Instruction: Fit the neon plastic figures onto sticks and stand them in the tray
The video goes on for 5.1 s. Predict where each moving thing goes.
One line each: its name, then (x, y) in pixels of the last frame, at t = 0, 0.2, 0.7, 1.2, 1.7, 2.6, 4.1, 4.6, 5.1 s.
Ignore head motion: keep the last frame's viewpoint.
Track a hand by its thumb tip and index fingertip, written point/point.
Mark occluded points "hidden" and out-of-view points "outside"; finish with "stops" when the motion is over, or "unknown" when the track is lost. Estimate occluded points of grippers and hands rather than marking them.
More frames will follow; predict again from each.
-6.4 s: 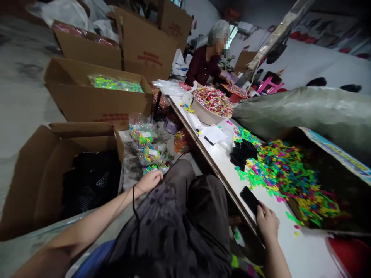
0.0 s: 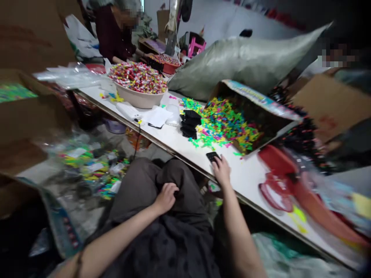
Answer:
neon green plastic figure: hidden hidden hidden hidden (220, 153) (166, 173) hidden hidden hidden
candy-filled toy stick: hidden hidden hidden hidden hidden hidden hidden (149, 87) (154, 114)
left hand: (170, 196)/(179, 192) (170, 196)/(178, 192) (171, 196)/(178, 193) (170, 196)/(178, 193) (176, 192)/(181, 186) (172, 173)/(169, 180) (176, 112)/(174, 105) (151, 89)/(147, 92) unknown
right hand: (213, 162)/(212, 158) (212, 164)/(215, 156) (209, 166)/(208, 158) (221, 152)/(221, 148) (221, 157)/(219, 160) (229, 148)/(224, 147) (234, 146)/(230, 145) stops

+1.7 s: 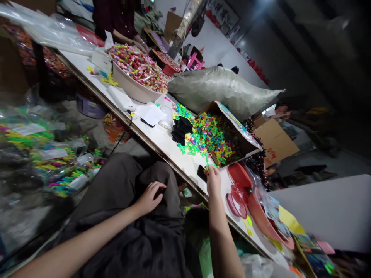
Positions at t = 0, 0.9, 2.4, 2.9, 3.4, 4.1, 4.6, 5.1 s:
neon green plastic figure: (207, 163) (156, 174) hidden hidden hidden hidden hidden hidden
candy-filled toy stick: hidden hidden hidden (155, 83) (154, 112) (153, 161) (142, 166) (142, 166)
left hand: (161, 194)/(166, 189) (163, 175)/(157, 182) (175, 116)/(174, 109) (156, 85)/(151, 87) unknown
right hand: (208, 167)/(204, 169) (213, 160)/(209, 158) (215, 159)/(212, 157) (211, 159)/(209, 157) (213, 159)/(210, 157) (161, 160)/(154, 155) (143, 114)/(144, 112) (143, 115)/(152, 114)

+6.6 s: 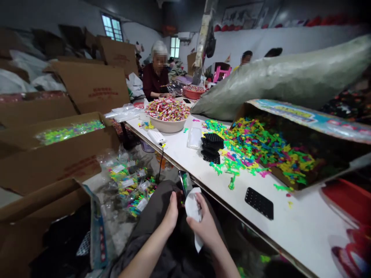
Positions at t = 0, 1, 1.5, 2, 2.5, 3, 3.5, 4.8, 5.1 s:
black smartphone: (185, 184) (211, 233) (205, 207) (198, 202) (196, 192) (201, 189) (202, 196) (200, 216) (200, 218)
white tissue: (194, 208) (223, 258) (214, 225) (215, 213) (205, 213) (209, 218) (208, 251) outside outside
left hand: (175, 192)/(186, 194) (201, 218)/(209, 212) (195, 202)/(203, 204) (187, 197)/(191, 196) (185, 193)/(191, 196) (181, 195)/(191, 202) (175, 214)/(188, 214) (169, 225)/(185, 227) (169, 226)/(187, 232)
right hand: (189, 217)/(195, 194) (211, 269)/(210, 247) (201, 225)/(206, 216) (214, 200)/(219, 198) (192, 212)/(201, 196) (190, 219)/(204, 195) (188, 247)/(203, 215) (177, 226)/(197, 192) (183, 224)/(187, 194)

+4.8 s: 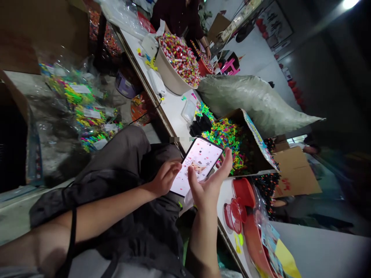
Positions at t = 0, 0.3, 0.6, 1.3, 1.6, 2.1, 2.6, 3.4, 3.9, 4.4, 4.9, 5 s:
left hand: (183, 165)/(191, 170) (184, 165)/(191, 174) (183, 164)/(191, 171) (182, 164)/(185, 177) (182, 162)/(180, 179) (182, 164)/(186, 174) (182, 164)/(188, 172) (180, 158)/(187, 168) (181, 160)/(190, 164) (183, 163)/(194, 167) (182, 161)/(188, 167) (182, 161)/(189, 167)
right hand: (192, 167)/(230, 149) (200, 167)/(218, 148) (205, 171)/(210, 156) (202, 166)/(217, 148) (206, 166)/(210, 154) (226, 169)/(236, 152) (209, 179)/(215, 167) (198, 193)/(193, 190) (230, 176)/(238, 172) (227, 173)/(232, 179) (219, 179)/(223, 183) (218, 179)/(222, 182)

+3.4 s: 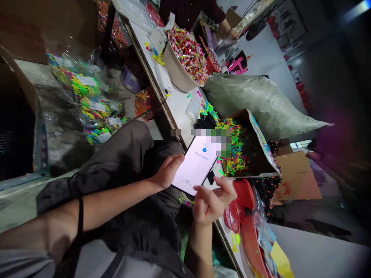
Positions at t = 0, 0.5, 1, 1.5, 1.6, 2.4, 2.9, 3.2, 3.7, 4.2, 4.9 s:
black smartphone: (196, 162) (199, 163) (199, 168) (197, 166) (197, 166) (197, 163) (197, 161) (196, 163) (192, 152) (189, 162) (188, 164)
white tissue: hidden hidden hidden hidden hidden hidden hidden hidden (204, 172) (210, 161) (212, 163)
left hand: (185, 155)/(191, 166) (186, 157)/(194, 162) (188, 161)/(198, 165) (187, 158)/(192, 165) (187, 159)/(193, 165) (186, 157)/(197, 160) (186, 156)/(189, 162) (184, 153)/(187, 164) (181, 146)/(180, 154) (182, 152)/(181, 159) (183, 156)/(180, 161)
right hand: (202, 191)/(197, 188) (235, 176)/(243, 173) (233, 173)/(237, 179) (224, 179)/(228, 183) (222, 179)/(227, 182) (219, 178)/(223, 181) (220, 179)/(223, 182) (205, 168)/(197, 164) (213, 167)/(211, 166) (204, 158)/(198, 155) (206, 161)/(194, 156)

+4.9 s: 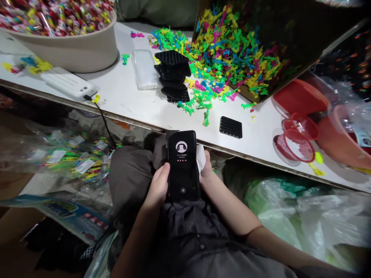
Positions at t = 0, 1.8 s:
black smartphone: (183, 165) (166, 156)
left hand: (168, 162)/(176, 161) (154, 157)/(162, 155)

